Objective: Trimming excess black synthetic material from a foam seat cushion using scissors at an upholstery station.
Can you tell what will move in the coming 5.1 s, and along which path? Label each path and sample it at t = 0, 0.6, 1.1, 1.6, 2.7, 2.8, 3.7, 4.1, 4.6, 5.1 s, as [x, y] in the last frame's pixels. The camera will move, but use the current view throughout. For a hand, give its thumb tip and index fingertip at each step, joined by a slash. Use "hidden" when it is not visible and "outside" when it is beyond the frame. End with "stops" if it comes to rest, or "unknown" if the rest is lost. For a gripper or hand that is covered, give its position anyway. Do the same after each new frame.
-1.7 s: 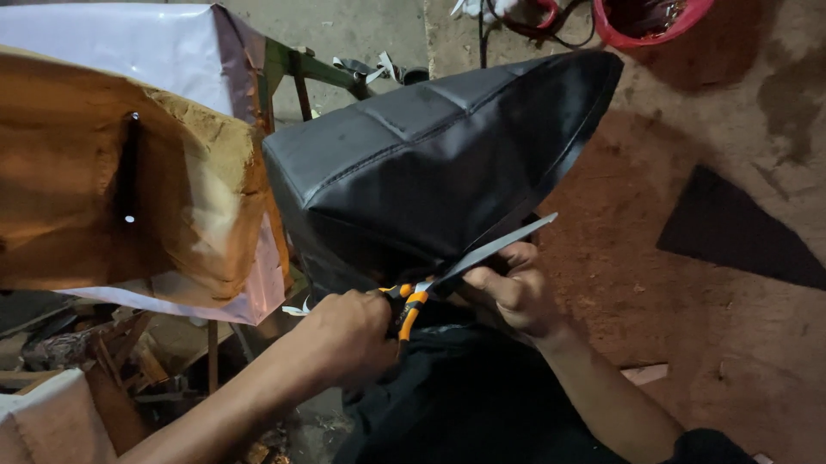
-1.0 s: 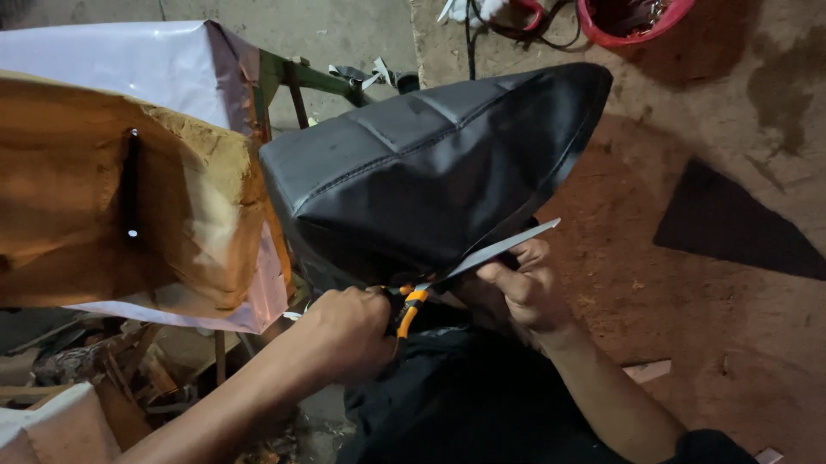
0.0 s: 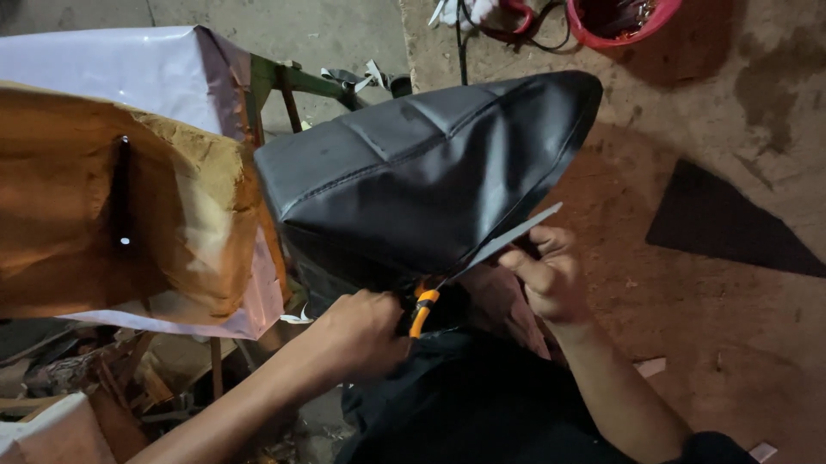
scissors with orange and black handles: [436, 284] [452, 279] [447, 290] [451, 289] [461, 288] [459, 289] [470, 283] [474, 281] stops
black synthetic leather seat cover: [419, 180] [421, 181] [421, 189] [423, 191] [422, 195] [420, 196] [414, 199] [414, 200] [408, 202] [403, 205]
left hand: [405, 337]/[386, 333] [430, 338]/[404, 329] [417, 340]/[406, 333] [420, 336]/[405, 320] [426, 342]/[415, 338] [425, 342]/[410, 342] [447, 331]/[453, 305] [441, 335]/[440, 318] [436, 337]/[431, 328] [455, 326]/[443, 311]
right hand: [503, 255]/[513, 267] [496, 259]/[489, 251] [511, 250]/[515, 259] [501, 259]/[508, 261] [515, 264]/[523, 263] [512, 263]/[507, 254] [529, 263]/[528, 260] [525, 262]/[519, 265] [540, 246]/[541, 245] [530, 257]/[521, 254]

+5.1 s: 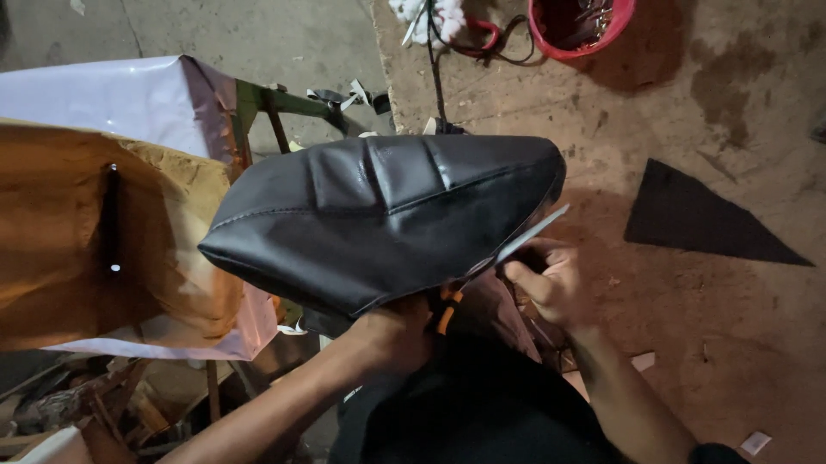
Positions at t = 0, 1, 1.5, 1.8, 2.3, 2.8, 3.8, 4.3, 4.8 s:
scissors with orange and black handles: [461, 286] [466, 285] [461, 290] [462, 297] [451, 299] [422, 371] [314, 293] [226, 304] [263, 312]
black synthetic leather seat cover: [385, 219] [375, 225] [370, 227] [367, 228] [363, 236] [388, 228] [368, 213] [295, 181] [42, 194]
left hand: [443, 334]/[431, 320] [449, 324]/[440, 314] [453, 330]/[447, 308] [443, 359]/[435, 341] [434, 343]/[434, 335] [389, 440]/[383, 420] [339, 332]/[327, 328] [260, 303]/[195, 315] [303, 309]/[274, 320]
right hand: [509, 262]/[500, 259] [513, 259]/[515, 257] [528, 246]/[530, 244] [517, 251]/[540, 271] [511, 254]/[508, 259] [549, 195]/[548, 167] [549, 191]/[543, 171] [470, 35]/outside outside

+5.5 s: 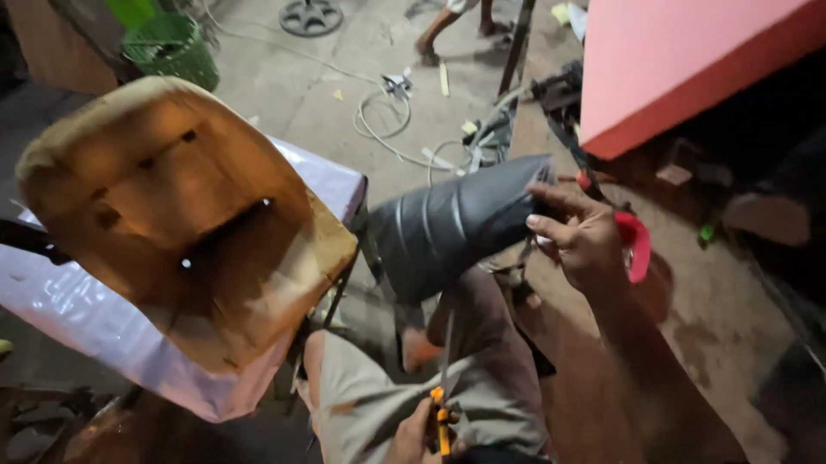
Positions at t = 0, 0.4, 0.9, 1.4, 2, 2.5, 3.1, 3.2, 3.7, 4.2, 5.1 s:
scissors with orange and black handles: [441, 387] [479, 406] [545, 443] [549, 398] [540, 402] [523, 403] [511, 407] [510, 409] [491, 427] [480, 424] [488, 429]
black synthetic leather seat cover: [445, 226] [454, 289] [471, 306] [485, 294] [493, 297] [483, 310] [486, 310] [486, 310] [482, 314] [479, 313] [476, 318]
left hand: [465, 441]/[449, 405] outside/[484, 449] outside [577, 456]/[554, 462] [556, 459]/[517, 458] [538, 459]/[502, 455] [517, 462]/outside [509, 463]/outside outside outside outside
right hand: [528, 220]/[530, 187] [542, 293]/[536, 238] [563, 310]/[549, 264] [574, 318]/[567, 270] [577, 370]/[572, 297] [551, 373]/[563, 305] [543, 378]/[562, 312] [539, 378]/[560, 313] [540, 377]/[555, 314] [530, 378]/[548, 316] [532, 378]/[551, 326]

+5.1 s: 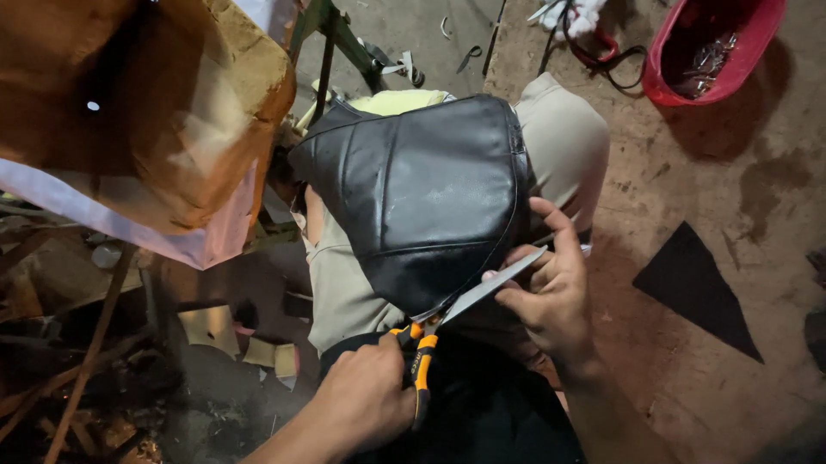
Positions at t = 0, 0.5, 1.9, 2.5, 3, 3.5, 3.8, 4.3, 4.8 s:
scissors with orange and black handles: [434, 322] [426, 317] [447, 317] [435, 332] [425, 332] [421, 330] [426, 332] [417, 330] [409, 326]
black synthetic leather seat cover: [421, 196] [411, 194] [424, 192] [411, 198] [408, 207] [411, 202] [406, 200] [417, 196] [427, 187]
left hand: [421, 383]/[393, 370] [411, 376]/[382, 365] [430, 384]/[403, 377] [426, 393]/[405, 382] [424, 397]/[392, 388] [403, 386]/[379, 385] [420, 402]/[384, 384] [400, 403]/[371, 382] [388, 392]/[356, 361]
right hand: [488, 282]/[533, 206] [485, 286]/[497, 248] [488, 282]/[493, 294] [477, 298]/[477, 299] [465, 300]/[461, 296] [479, 277]/[479, 281] [474, 289]/[491, 302] [478, 290]/[487, 310] [493, 265]/[504, 279]

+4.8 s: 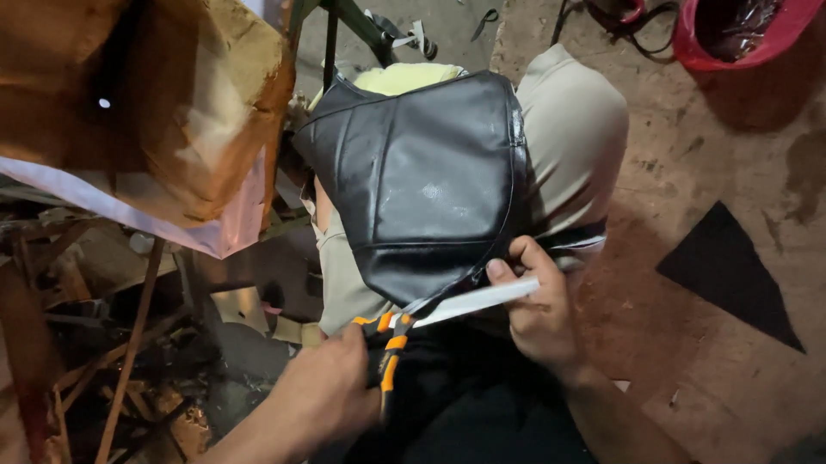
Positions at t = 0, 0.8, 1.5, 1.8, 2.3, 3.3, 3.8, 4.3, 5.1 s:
scissors with orange and black handles: [409, 321] [437, 313] [429, 328] [428, 337] [427, 342] [456, 261] [462, 274] [455, 279] [448, 275]
black synthetic leather seat cover: [419, 180] [406, 192] [394, 200] [370, 220] [357, 202] [419, 137] [418, 142] [405, 150] [386, 155]
left hand: [387, 388]/[357, 356] [435, 381]/[396, 374] [406, 388]/[394, 376] [418, 411]/[403, 395] [432, 420]/[424, 397] [444, 324]/[434, 319] [458, 336]/[436, 326] [457, 343]/[438, 333] [455, 340]/[439, 336]
right hand: [491, 262]/[503, 276] [476, 286]/[471, 289] [456, 300]/[453, 306] [450, 299]/[450, 292] [433, 298]/[435, 300] [486, 230]/[484, 239] [475, 237]/[476, 239] [464, 253]/[462, 256] [455, 239]/[447, 246]

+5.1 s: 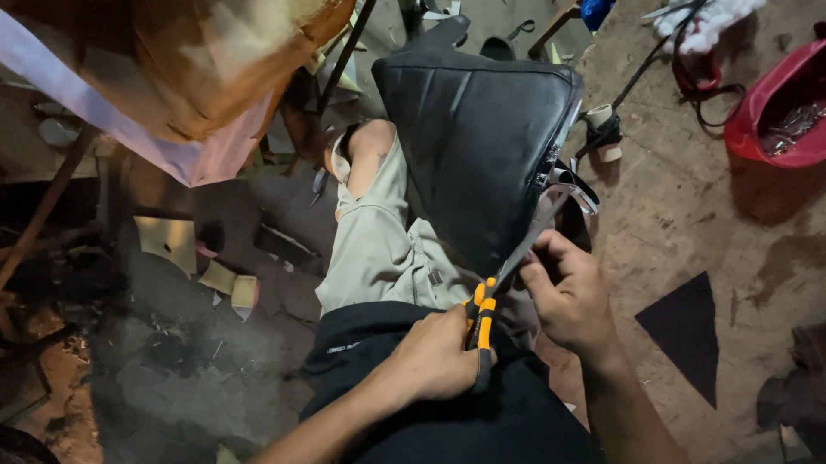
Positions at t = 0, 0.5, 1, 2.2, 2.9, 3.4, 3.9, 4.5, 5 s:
scissors with orange and black handles: [492, 286] [496, 292] [498, 288] [485, 287] [472, 300] [472, 307] [474, 301] [494, 287] [487, 294]
black synthetic leather seat cover: [478, 148] [476, 149] [476, 153] [486, 146] [486, 150] [490, 152] stops
left hand: [490, 354]/[465, 343] [496, 362]/[477, 351] [501, 363]/[485, 365] [480, 356]/[464, 345] [460, 369]/[446, 378] [479, 392]/[440, 371] [464, 374]/[436, 365] [486, 357]/[443, 357] [471, 357]/[444, 355]
right hand: [524, 256]/[514, 260] [517, 252]/[515, 262] [521, 250]/[518, 261] [519, 248]/[513, 246] [518, 247]/[522, 245] [516, 252]/[505, 248] [527, 258]/[515, 250] [525, 263]/[516, 259] [526, 267]/[519, 258]

